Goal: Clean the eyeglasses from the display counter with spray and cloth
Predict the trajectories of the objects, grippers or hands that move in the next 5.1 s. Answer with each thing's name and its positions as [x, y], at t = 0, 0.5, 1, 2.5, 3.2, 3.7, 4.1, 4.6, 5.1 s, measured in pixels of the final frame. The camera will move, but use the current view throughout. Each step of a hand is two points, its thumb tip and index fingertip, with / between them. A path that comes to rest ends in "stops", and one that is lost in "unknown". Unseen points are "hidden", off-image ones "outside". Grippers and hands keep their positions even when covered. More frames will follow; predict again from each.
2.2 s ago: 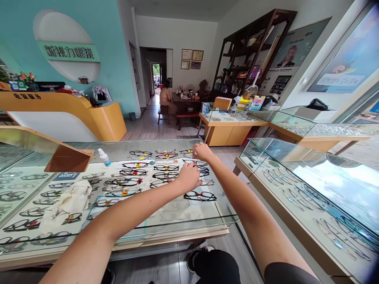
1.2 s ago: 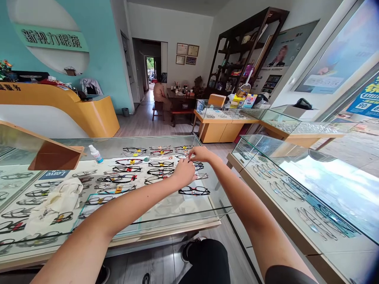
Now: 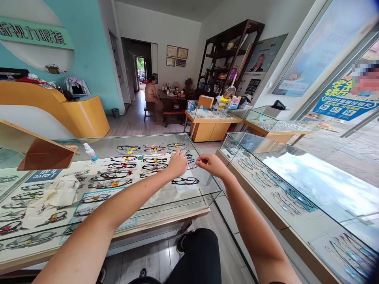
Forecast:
thin round-rimmed eyeglasses: [174, 163] [157, 159] [123, 142] [128, 142] [128, 142] [123, 137] [123, 143] [125, 146] [131, 141]
left hand: [187, 167]/[186, 167] [163, 159]/[160, 161] [123, 144]/[125, 146] [122, 150]/[124, 152] [126, 152]/[128, 154] [119, 147]/[120, 150] [116, 146]/[117, 149] [122, 151]/[125, 152] [101, 153]/[91, 149]
right hand: [196, 163]/[196, 166] [189, 177]/[187, 178] [143, 156]/[145, 158] [147, 138]/[147, 139] [130, 150]/[136, 138] [141, 151]/[137, 139] [135, 155]/[135, 147] [124, 157]/[123, 154] [130, 149]/[127, 149]

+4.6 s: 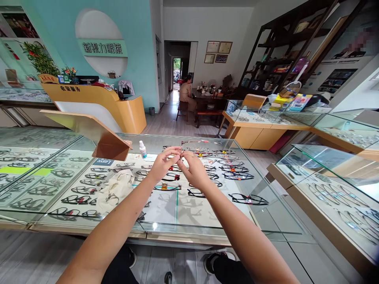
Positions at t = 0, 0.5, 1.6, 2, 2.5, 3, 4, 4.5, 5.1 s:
thin round-rimmed eyeglasses: [183, 150] [191, 145] [184, 149] [179, 151] [188, 150] [189, 148] [189, 148] [187, 151] [187, 151]
small white spray bottle: [143, 149] [142, 148] [163, 156] [167, 159] [178, 162] [146, 144] [137, 149] stops
left hand: [178, 155]/[178, 156] [149, 150]/[142, 145] [164, 143]/[165, 162] [170, 148]/[168, 164] [181, 159]/[173, 172] [153, 145]/[150, 146] [139, 149]/[128, 139] [114, 177]/[117, 175] [114, 175]/[115, 178]
right hand: [177, 161]/[175, 156] [185, 153]/[180, 152] [183, 156]/[175, 161] [177, 160]/[170, 167] [187, 150]/[178, 156] [191, 148]/[181, 153] [192, 147]/[183, 150] [190, 149]/[181, 152] [190, 149]/[181, 152]

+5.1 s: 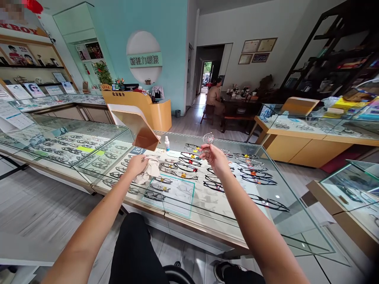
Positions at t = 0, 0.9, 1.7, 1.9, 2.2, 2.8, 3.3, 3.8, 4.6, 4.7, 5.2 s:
thin round-rimmed eyeglasses: [207, 146] [208, 145] [207, 145] [208, 145] [207, 145] [214, 142] [215, 142] [212, 142] [215, 140] stops
cream cleaning cloth: [149, 170] [151, 169] [150, 169] [150, 170] [151, 164] [185, 153] [206, 154] [204, 158] [211, 155] [210, 155] [206, 149]
left hand: [147, 159]/[147, 163] [156, 149]/[157, 147] [156, 158]/[154, 155] [155, 160]/[155, 160] [155, 146]/[155, 149] [190, 126]/[181, 135] [208, 135]/[196, 144] [208, 146]/[201, 156] [203, 151]/[201, 159] [202, 147]/[205, 155] [200, 145]/[202, 151]
right hand: [209, 144]/[202, 147] [210, 143]/[203, 146] [210, 143]/[202, 147] [210, 144]/[202, 147] [210, 143]/[202, 147] [217, 140]/[207, 143] [218, 140]/[208, 143] [216, 141]/[208, 146] [219, 140]/[210, 145] stops

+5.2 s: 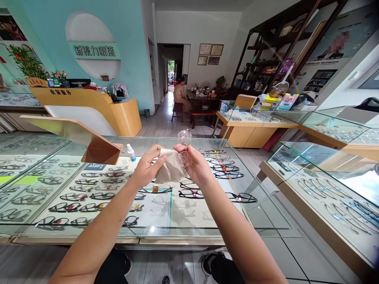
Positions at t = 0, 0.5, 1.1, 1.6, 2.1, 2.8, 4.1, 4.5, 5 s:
thin round-rimmed eyeglasses: [184, 147] [177, 151] [180, 149] [181, 149] [182, 149] [185, 147] [186, 145] [176, 152] [177, 153]
left hand: [166, 155]/[171, 160] [166, 152]/[167, 163] [162, 149]/[159, 155] [165, 151]/[161, 156] [158, 148]/[150, 154] [162, 153]/[155, 160] [159, 156]/[153, 160] [163, 159]/[157, 161] [167, 158]/[164, 161]
right hand: [188, 145]/[178, 151] [181, 149]/[172, 156] [183, 148]/[175, 154] [184, 148]/[175, 155] [185, 148]/[176, 155] [188, 146]/[180, 153] [187, 145]/[179, 152] [179, 150]/[170, 161] [179, 151]/[170, 159]

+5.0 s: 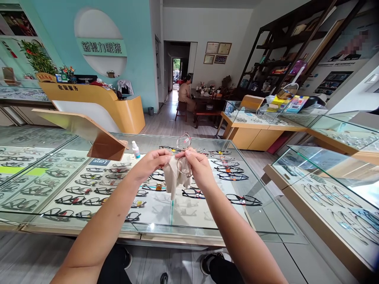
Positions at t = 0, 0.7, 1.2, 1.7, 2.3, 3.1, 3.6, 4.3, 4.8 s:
thin round-rimmed eyeglasses: [184, 151] [185, 151] [183, 151] [185, 151] [189, 150] [185, 150] [185, 148] [191, 108] [194, 111]
cream cleaning cloth: [176, 172] [175, 172] [176, 172] [176, 169] [179, 172] [177, 170] [178, 166] [183, 139] [177, 145]
left hand: [173, 156]/[170, 160] [181, 160]/[178, 164] [186, 163]/[174, 162] [190, 168]/[181, 168] [185, 158]/[186, 165] [189, 165]/[187, 160] [192, 164]/[189, 156] [195, 111]/[192, 122] [197, 122]/[196, 130]
right hand: [186, 150]/[176, 158] [182, 150]/[173, 153] [182, 151]/[172, 154] [185, 151]/[173, 152] [189, 149]/[177, 151] [186, 151]/[174, 152] [188, 149]/[176, 150] [192, 107]/[175, 111] [197, 106]/[184, 112]

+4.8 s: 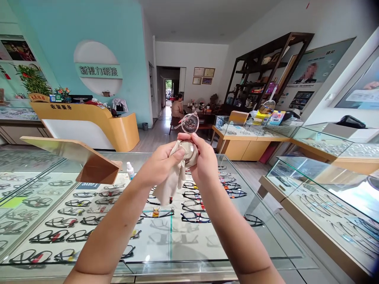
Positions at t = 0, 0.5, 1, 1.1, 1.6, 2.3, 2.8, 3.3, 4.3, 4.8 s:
thin round-rimmed eyeglasses: [189, 136] [185, 136] [192, 134] [192, 134] [184, 136] [187, 134] [189, 133] [186, 135] [173, 146] [172, 147]
cream cleaning cloth: [175, 170] [179, 168] [181, 170] [179, 169] [177, 165] [180, 158] [180, 163] [176, 165] [162, 158] [163, 156]
left hand: [193, 148]/[192, 153] [190, 142]/[188, 146] [192, 147]/[195, 150] [194, 150]/[195, 150] [190, 143]/[186, 147] [194, 147]/[189, 145] [189, 144]/[190, 149] [189, 143]/[186, 147] [160, 123]/[172, 130] [169, 133]/[171, 138]
right hand: [192, 132]/[179, 136] [188, 136]/[175, 137] [196, 131]/[184, 134] [195, 131]/[184, 134] [187, 134]/[176, 136] [190, 131]/[180, 135] [192, 130]/[180, 134] [188, 132]/[175, 135] [174, 141]/[166, 149] [173, 143]/[165, 151]

